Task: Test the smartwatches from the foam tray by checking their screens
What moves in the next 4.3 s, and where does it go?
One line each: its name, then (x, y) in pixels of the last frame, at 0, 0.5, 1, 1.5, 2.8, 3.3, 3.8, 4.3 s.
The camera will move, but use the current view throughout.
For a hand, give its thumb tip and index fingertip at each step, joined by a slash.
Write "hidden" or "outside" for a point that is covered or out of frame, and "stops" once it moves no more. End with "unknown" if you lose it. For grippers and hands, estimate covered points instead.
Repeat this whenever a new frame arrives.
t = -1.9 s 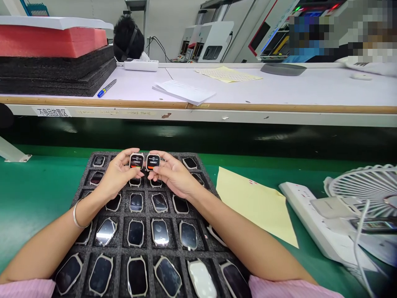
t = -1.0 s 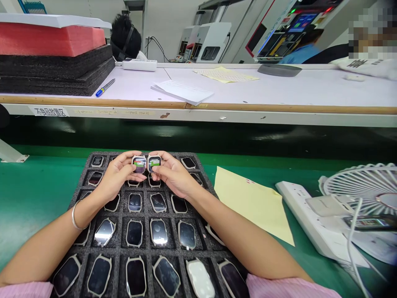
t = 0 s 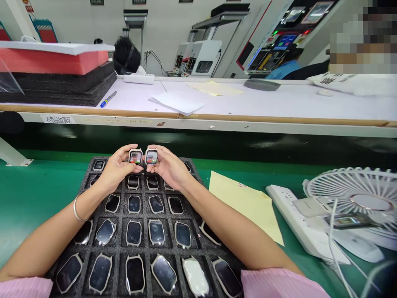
silver smartwatch: (135, 156) (123, 70) outside outside (137, 154) (138, 163) (140, 165) (135, 168)
silver smartwatch: (151, 156) (153, 64) outside hidden (155, 156) (154, 163) (154, 165) (152, 169)
left hand: (139, 166)/(137, 146) (136, 88)/(126, 37) (133, 24)/outside (138, 12)/outside (143, 164)/(140, 141) (145, 169)/(142, 151) (144, 168)/(142, 155) (134, 167)/(136, 160)
right hand: (156, 151)/(150, 148) (163, 40)/(150, 44) (175, 7)/outside unknown

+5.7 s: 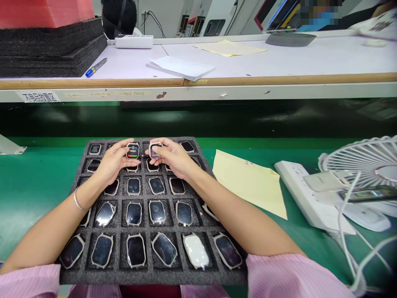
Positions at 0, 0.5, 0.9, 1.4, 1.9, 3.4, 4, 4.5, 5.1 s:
silver smartwatch: (133, 151) (129, 150) (127, 138) (133, 148) stops
silver smartwatch: (156, 150) (152, 148) (152, 138) (151, 147) hidden hidden hidden hidden hidden
silver smartwatch: hidden hidden hidden (167, 148) (172, 146) (127, 155) stops
silver smartwatch: (187, 147) (187, 147) (187, 147) (188, 147) (188, 147) (136, 157) (130, 162) (134, 160) (134, 161)
left hand: (129, 149)/(133, 141) (138, 158)/(133, 139) (131, 147)/(129, 132) (135, 152)/(134, 136) (177, 151)/(173, 146) (131, 160)/(131, 147) stops
right hand: (150, 148)/(151, 143) (154, 156)/(150, 142) (148, 146)/(147, 133) (161, 136)/(160, 124) (183, 146)/(186, 145) (149, 158)/(142, 146) (145, 162)/(137, 148) stops

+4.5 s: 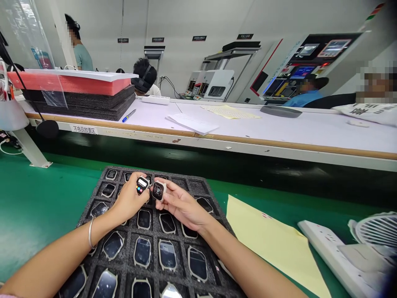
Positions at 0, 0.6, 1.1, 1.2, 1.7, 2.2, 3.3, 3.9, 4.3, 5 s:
silver smartwatch: (159, 190) (159, 192) (159, 190) (160, 191) (159, 189) (160, 189) (162, 181) (160, 183) stops
right hand: (163, 194)/(155, 180) (162, 195)/(155, 180) (163, 195)/(155, 180) (163, 195)/(156, 180) (164, 194)/(156, 180) (164, 193)/(157, 180) (164, 183)/(159, 171) (164, 187)/(158, 176) stops

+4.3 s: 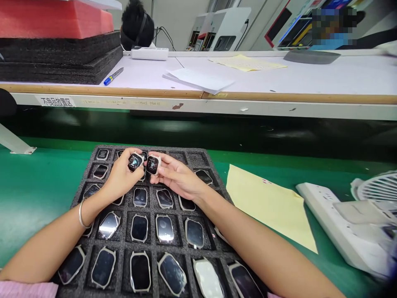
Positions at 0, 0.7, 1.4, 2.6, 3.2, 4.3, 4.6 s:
left hand: (140, 167)/(141, 154) (140, 167)/(140, 154) (145, 167)/(143, 156) (145, 169)/(144, 154) (145, 168)/(145, 156) (146, 168)/(145, 156) (144, 159)/(142, 156)
right hand: (157, 170)/(149, 155) (158, 168)/(151, 154) (156, 172)/(149, 157) (158, 172)/(150, 156) (157, 172)/(149, 156) (157, 172)/(150, 158) (161, 160)/(154, 154)

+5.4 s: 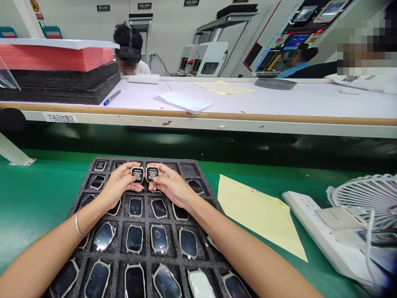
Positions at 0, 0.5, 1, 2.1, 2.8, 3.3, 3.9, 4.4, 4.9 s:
silver smartwatch: (137, 175) (138, 174) (137, 175) (139, 177) (138, 175) (137, 173) (137, 172) (134, 170) (128, 168)
silver smartwatch: (152, 174) (153, 174) (152, 173) (155, 175) (154, 173) (154, 172) (151, 169) (151, 185) (196, 256)
left hand: (139, 177)/(139, 165) (139, 178)/(140, 166) (141, 176)/(139, 166) (140, 177)/(142, 168) (143, 176)/(140, 167) (142, 181)/(141, 162) (146, 186)/(145, 159) unknown
right hand: (152, 179)/(149, 167) (151, 175)/(148, 167) (151, 180)/(148, 167) (151, 176)/(150, 167) (152, 175)/(149, 166) (153, 175)/(150, 166) (150, 176)/(148, 159) (145, 193)/(144, 170) (170, 270)/(172, 233)

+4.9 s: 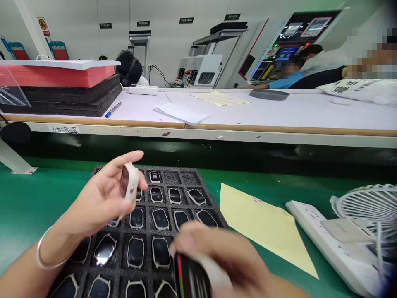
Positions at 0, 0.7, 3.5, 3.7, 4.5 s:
silver smartwatch: (129, 182) (132, 174) (134, 171) (136, 170) (140, 173)
silver smartwatch: (197, 276) (162, 176) hidden (174, 171) (156, 175)
left hand: (138, 202)/(142, 155) (125, 164)/(131, 163) (129, 162)/(137, 159) (137, 178)/(137, 156) (141, 180)/(143, 160)
right hand: (172, 290)/(172, 251) (168, 166)/(160, 165) unknown

